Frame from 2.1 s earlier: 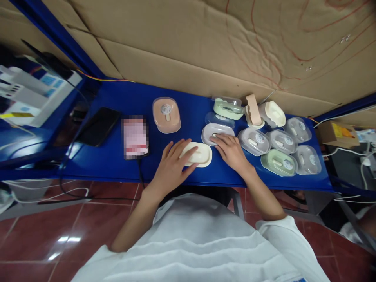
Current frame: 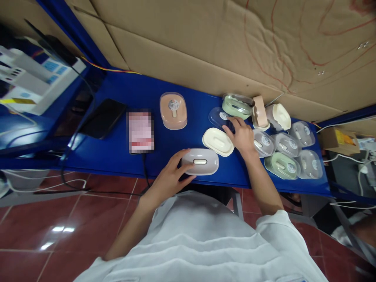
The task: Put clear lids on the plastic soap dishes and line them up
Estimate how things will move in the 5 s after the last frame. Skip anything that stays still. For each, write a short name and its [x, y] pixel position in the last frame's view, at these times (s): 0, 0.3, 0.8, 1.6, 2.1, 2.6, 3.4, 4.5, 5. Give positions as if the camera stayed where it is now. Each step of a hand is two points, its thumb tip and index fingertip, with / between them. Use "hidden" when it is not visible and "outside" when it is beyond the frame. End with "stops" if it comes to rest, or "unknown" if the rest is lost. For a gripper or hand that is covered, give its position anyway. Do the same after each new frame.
grey soap dish: [200, 161] [201, 160] [200, 162] [188, 147] [185, 128] stops
clear plastic lid: [221, 118] [217, 130] [200, 159] [188, 145] [185, 126] stops
cream soap dish base: [218, 142] [218, 142] [218, 142] [219, 140] [217, 145] [209, 153] [206, 156] [207, 167] hidden
peach soap dish: [260, 111] [260, 111] [260, 111] [260, 111] [260, 111] [260, 111] [256, 112] [209, 154] [207, 158]
left hand: [192, 175]/[195, 167] [193, 174]/[195, 163] [193, 173]/[193, 151] [185, 160]/[179, 141] [199, 161]/[210, 153] [199, 165]/[202, 160] [198, 167]/[199, 166] [199, 169]/[204, 155] [200, 169]/[205, 163]
right hand: [224, 126]/[228, 118] [222, 137]/[225, 128] [207, 175]/[204, 160] [219, 160]/[219, 145] [233, 131]/[229, 121] [228, 124]/[228, 117] [233, 115]/[231, 113] [217, 172]/[209, 163] [228, 112]/[234, 95]

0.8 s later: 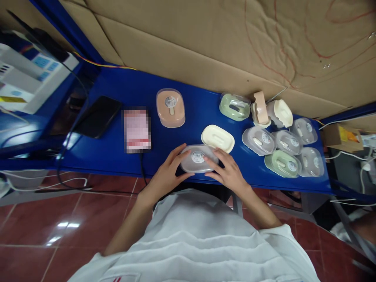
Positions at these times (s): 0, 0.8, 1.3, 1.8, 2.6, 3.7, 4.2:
grey soap dish: [199, 161] [186, 146] [183, 126] stops
clear plastic lid: [199, 158] [186, 143] [183, 124] stops
cream soap dish base: [218, 139] [218, 138] [216, 144] [208, 151] [204, 155] [205, 166] hidden
peach soap dish: [261, 107] [261, 107] [261, 107] [261, 107] [257, 109] [208, 153] [206, 156]
left hand: [192, 172]/[191, 150] [183, 159]/[176, 139] [198, 160]/[209, 152] [197, 164]/[200, 159] [196, 166]/[198, 165] [198, 168]/[202, 154] [198, 168]/[204, 162]
right hand: [206, 174]/[202, 159] [218, 159]/[218, 143] [232, 129]/[229, 118] [227, 121]/[228, 114] [233, 113]/[231, 110] [216, 171]/[208, 162] [228, 109]/[234, 91]

